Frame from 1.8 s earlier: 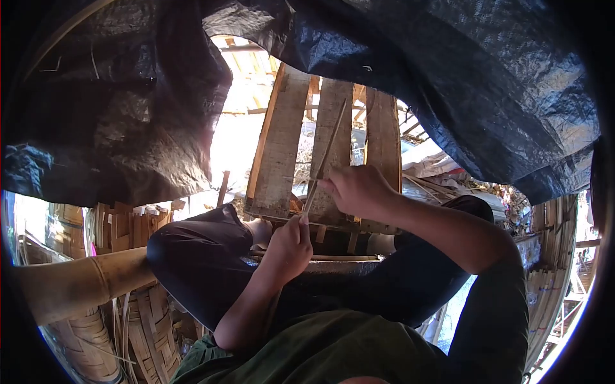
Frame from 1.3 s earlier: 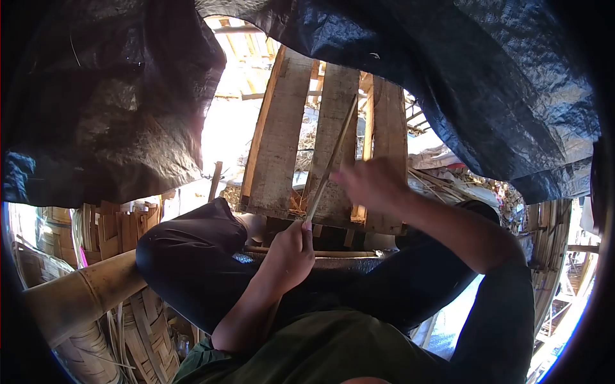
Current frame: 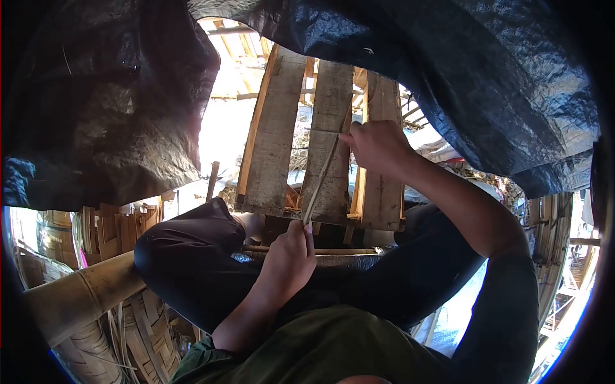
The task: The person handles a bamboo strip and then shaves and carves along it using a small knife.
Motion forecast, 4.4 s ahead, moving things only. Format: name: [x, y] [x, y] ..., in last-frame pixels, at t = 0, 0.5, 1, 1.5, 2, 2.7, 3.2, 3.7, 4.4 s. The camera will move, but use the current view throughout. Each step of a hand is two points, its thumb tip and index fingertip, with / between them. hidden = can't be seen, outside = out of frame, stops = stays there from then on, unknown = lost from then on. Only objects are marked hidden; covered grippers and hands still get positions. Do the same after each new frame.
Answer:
long bamboo strip: [308, 213] [307, 212] [318, 202] [316, 206] [319, 197] [321, 208] [310, 222] [316, 222] [312, 202]
small knife with pink handle: [338, 133] [339, 136] [337, 128] [320, 156] [352, 139] [359, 106] [352, 141] [340, 152] [328, 166]
left hand: [307, 230]/[301, 239] [307, 228]/[301, 236] [319, 228]/[308, 227] [331, 211]/[312, 192] [321, 195]/[328, 213] [333, 204]/[325, 195] [322, 208]/[321, 208] [333, 217]/[321, 216] [314, 205]/[309, 218]
right hand: [346, 143]/[361, 145] [330, 145]/[357, 150] [340, 142]/[354, 155] [329, 169]/[344, 176] [338, 153]/[356, 153] [358, 122]/[374, 141] [356, 144]/[360, 152] [339, 162]/[362, 175] [345, 176]/[355, 178]

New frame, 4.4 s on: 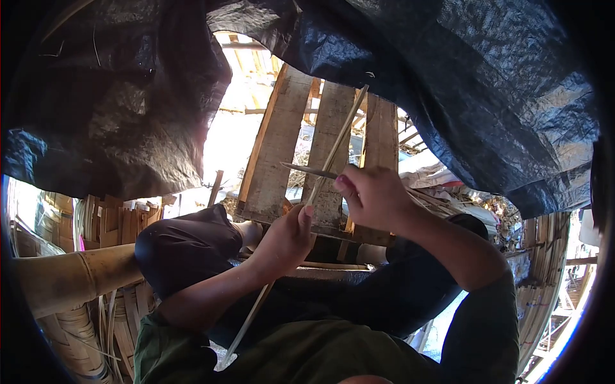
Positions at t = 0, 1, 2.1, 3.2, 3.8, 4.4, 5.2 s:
long bamboo strip: [308, 206] [303, 222] [304, 220] [302, 218] [306, 222] [335, 221] [453, 149]
small knife with pink handle: [325, 174] [333, 197] [354, 173] [358, 146] [383, 132] [383, 148] [515, 120]
left hand: [311, 208]/[305, 222] [299, 231]/[291, 236] [300, 231]/[291, 238] [299, 226]/[289, 238] [304, 240]/[295, 245] [333, 227]/[316, 247] [452, 176]/[449, 163]
right hand: [339, 183]/[349, 187] [338, 196]/[352, 197] [352, 179]/[364, 183] [369, 158]/[379, 162] [385, 142]/[397, 147] [386, 157]/[406, 179] [509, 112]/[501, 123]

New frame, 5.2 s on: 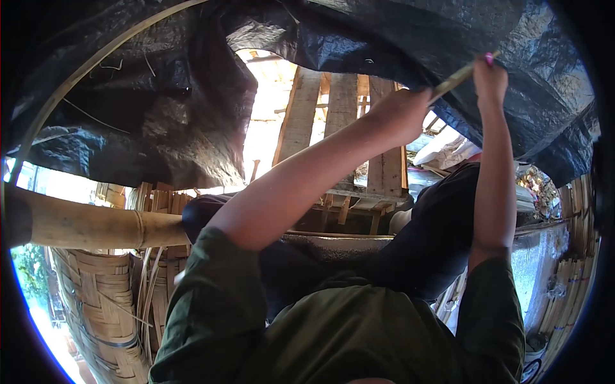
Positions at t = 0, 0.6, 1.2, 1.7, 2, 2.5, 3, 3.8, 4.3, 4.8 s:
long bamboo strip: [432, 96] [450, 109] [355, 164] [342, 169] [348, 172] [347, 174] [348, 172] [347, 170] [352, 175] [352, 176]
small knife with pink handle: [489, 60] [500, 90] [395, 119] [347, 161] [351, 166] [357, 162] [359, 157] [353, 160] [358, 161] [361, 161]
left hand: [427, 111]/[423, 103] [437, 129]/[439, 120] [353, 159]/[350, 181] [340, 174]/[334, 177] [344, 180]/[336, 179] [348, 181]/[335, 184] [348, 179]/[336, 183] [348, 177]/[334, 180] [349, 179]/[339, 186] [348, 183]/[341, 186]
right hand: [478, 53]/[480, 68] [490, 84]/[490, 96] [396, 126]/[410, 130] [354, 167]/[367, 170] [360, 173]/[375, 174] [365, 171]/[379, 171] [365, 168]/[381, 168] [364, 165]/[376, 173] [371, 160]/[384, 172] [376, 160]/[389, 174]

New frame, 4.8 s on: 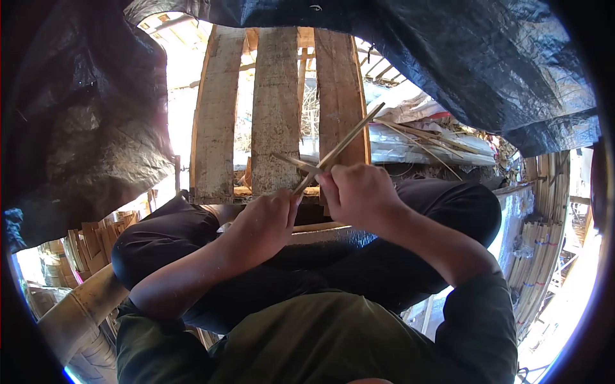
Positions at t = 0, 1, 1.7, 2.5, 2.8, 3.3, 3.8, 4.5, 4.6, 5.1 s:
long bamboo strip: [299, 190] [299, 191] [299, 197] [299, 195] [296, 193] [293, 190] [294, 191] [288, 191] [288, 193] [284, 175]
small knife with pink handle: [309, 168] [309, 167] [314, 168] [315, 174] [331, 164] [323, 164] [346, 128] [325, 149] [334, 124] [332, 125]
left hand: [294, 203]/[284, 205] [299, 204]/[281, 208] [301, 207]/[282, 212] [300, 206]/[281, 210] [297, 205]/[278, 209] [294, 201]/[274, 207] [292, 203]/[276, 209] [286, 200]/[269, 205] [285, 205]/[269, 210] [280, 190]/[268, 193]
right hand: [331, 169]/[350, 182] [325, 175]/[345, 188] [337, 164]/[355, 180] [332, 180]/[351, 192] [339, 167]/[358, 182] [336, 164]/[355, 178] [359, 136]/[376, 152] [327, 148]/[349, 159] [343, 135]/[365, 149] [337, 133]/[360, 146]

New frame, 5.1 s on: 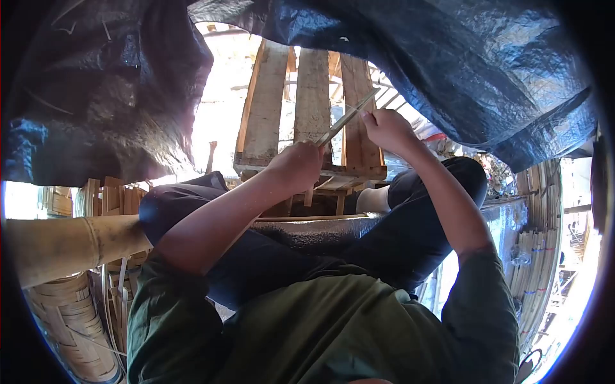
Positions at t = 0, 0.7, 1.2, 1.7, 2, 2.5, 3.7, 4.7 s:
long bamboo strip: [322, 143] [307, 156] [327, 138] [334, 140] [335, 158] [336, 162] [337, 162] [335, 167]
small knife with pink handle: [357, 109] [355, 99] [348, 94] [347, 86] [345, 126] [360, 118] [360, 127] [355, 143]
left hand: [319, 153]/[306, 160] [324, 142]/[317, 161] [326, 132]/[329, 156] [331, 135]/[335, 158] [333, 145]/[337, 166] [338, 155]/[337, 174] [335, 159]/[334, 173] [333, 157]/[335, 179]
right hand: [362, 112]/[376, 127] [360, 103]/[370, 109] [340, 97]/[357, 101] [353, 95]/[366, 105] [358, 130]/[368, 136] [368, 124]/[379, 132] [372, 126]/[384, 136] [366, 134]/[381, 149]

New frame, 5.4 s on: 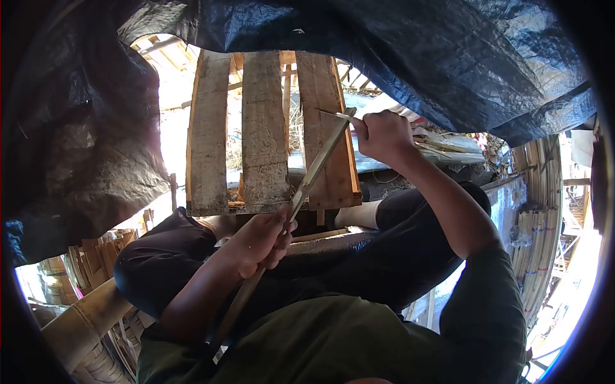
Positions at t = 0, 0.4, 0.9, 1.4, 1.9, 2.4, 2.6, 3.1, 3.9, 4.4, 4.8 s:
small knife with pink handle: [344, 117] [338, 142] [351, 112] [304, 183] [306, 179] [305, 174] [318, 148] [303, 172] [302, 173] [335, 115] [342, 111]
right hand: [349, 124]/[368, 141] [340, 141]/[358, 152] [355, 118]/[371, 132] [319, 185]/[343, 196] [320, 185]/[342, 193] [322, 177]/[340, 179] [330, 155]/[347, 159] [316, 179]/[339, 183] [314, 174]/[337, 179] [341, 122]/[360, 136] [347, 121]/[367, 135]

